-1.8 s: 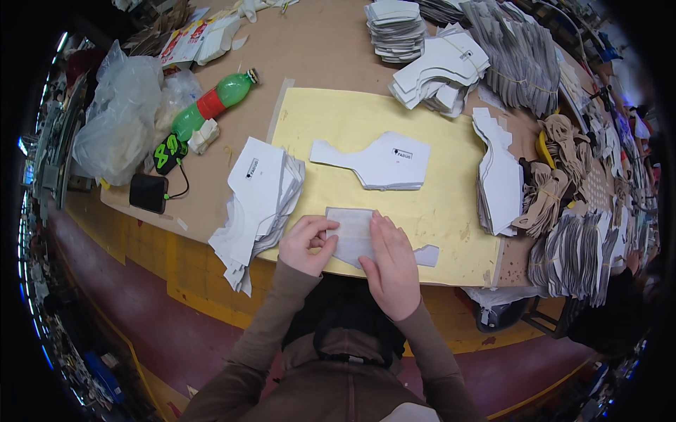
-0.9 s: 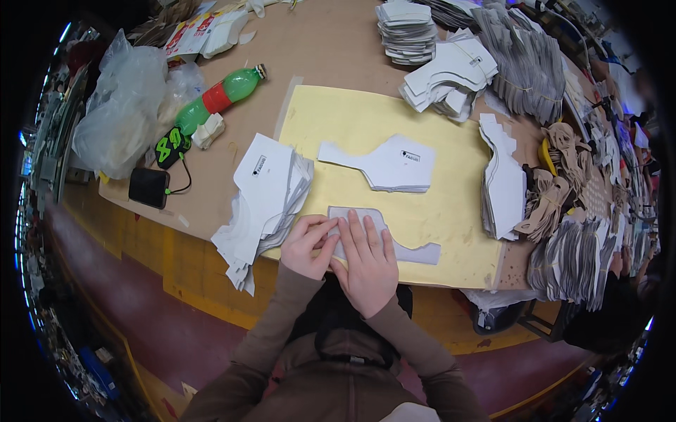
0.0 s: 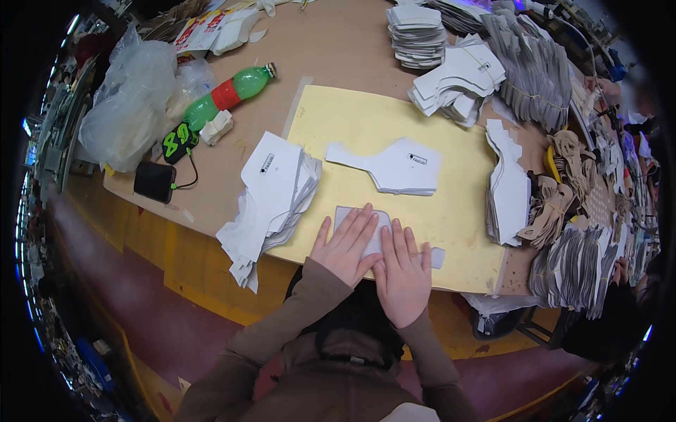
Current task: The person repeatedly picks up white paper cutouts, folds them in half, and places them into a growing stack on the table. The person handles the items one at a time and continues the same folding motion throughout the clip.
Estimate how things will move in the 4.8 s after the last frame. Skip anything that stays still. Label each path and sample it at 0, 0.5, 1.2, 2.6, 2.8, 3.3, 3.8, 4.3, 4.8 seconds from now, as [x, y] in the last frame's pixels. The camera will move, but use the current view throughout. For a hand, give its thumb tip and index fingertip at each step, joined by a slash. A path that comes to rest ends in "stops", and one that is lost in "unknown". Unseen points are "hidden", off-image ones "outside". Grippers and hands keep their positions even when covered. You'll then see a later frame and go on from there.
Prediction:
white paper cutout with logo: [370, 236] [363, 239] [372, 245] [382, 255] [388, 251] [391, 269] [391, 274] [396, 288] [400, 288]
left hand: [374, 254]/[370, 214] [362, 250]/[336, 203] [390, 263]/[375, 214] [365, 256]/[361, 232] [357, 255]/[373, 237] [380, 254]/[378, 234] [388, 257]/[385, 255] [392, 272]/[390, 261] [395, 290]/[395, 260]
right hand: [373, 262]/[387, 228] [367, 268]/[392, 229] [375, 286]/[394, 245] [423, 257]/[410, 248] [429, 254]/[418, 244] [422, 260]/[410, 253] [422, 268]/[410, 264] [415, 286]/[411, 275] [418, 285]/[416, 276]

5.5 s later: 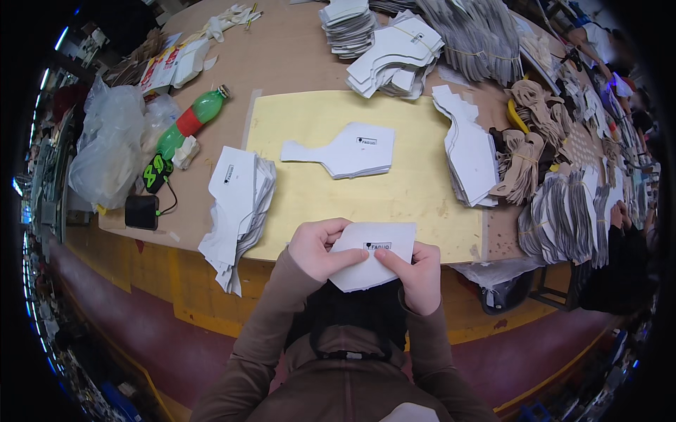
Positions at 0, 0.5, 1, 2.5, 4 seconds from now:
white paper cutout with logo: [369, 256] [364, 237] [364, 238] [359, 241] [356, 252]
white paper cutout with logo: [356, 150] [356, 150] [356, 150] [356, 150] [359, 196]
left hand: [363, 254]/[361, 242] [358, 237]/[358, 215] [358, 263]/[364, 241] [342, 202]/[344, 191] [343, 176]/[337, 144]
right hand: [379, 251]/[375, 243] [398, 249]/[400, 230] [378, 262]/[376, 244] [388, 255]/[386, 247] [387, 261]/[387, 253]

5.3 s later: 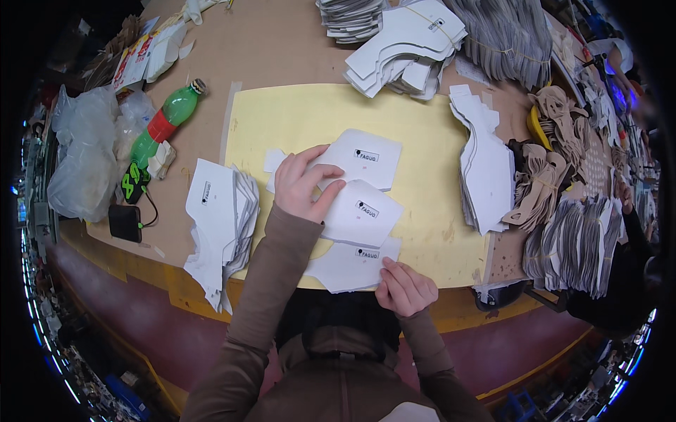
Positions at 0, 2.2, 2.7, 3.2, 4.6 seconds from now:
white paper cutout with logo: [351, 268] [352, 267] [352, 267] [352, 267] [364, 256]
left hand: [339, 185]/[336, 175] [339, 185]/[337, 177] [339, 186]/[336, 176] [339, 186]/[337, 176] [315, 273]/[344, 256]
right hand: [384, 276]/[385, 270] [384, 276]/[385, 270] [385, 276]/[385, 269] [385, 277]/[385, 270] [399, 244]/[402, 229]

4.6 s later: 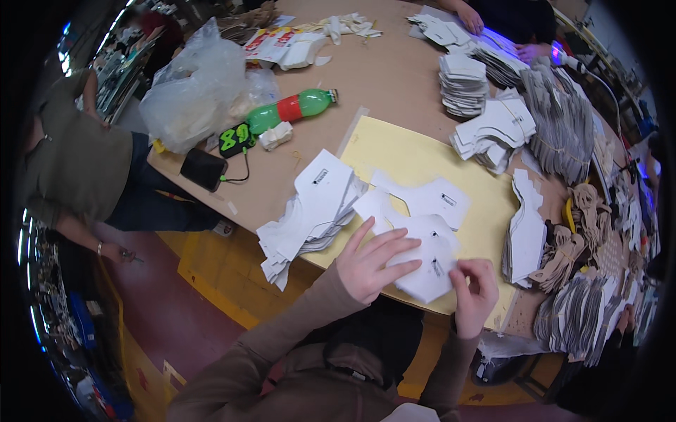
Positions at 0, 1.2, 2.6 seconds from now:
white paper cutout with logo: [425, 272] [381, 257] [406, 263]
white paper cutout with logo: [423, 232] [447, 210] [447, 210]
left hand: [381, 274]/[413, 265] [365, 233]/[369, 217] [394, 274]/[401, 256]
right hand: [451, 273]/[457, 262] [432, 273]/[435, 245] [448, 282]/[457, 264]

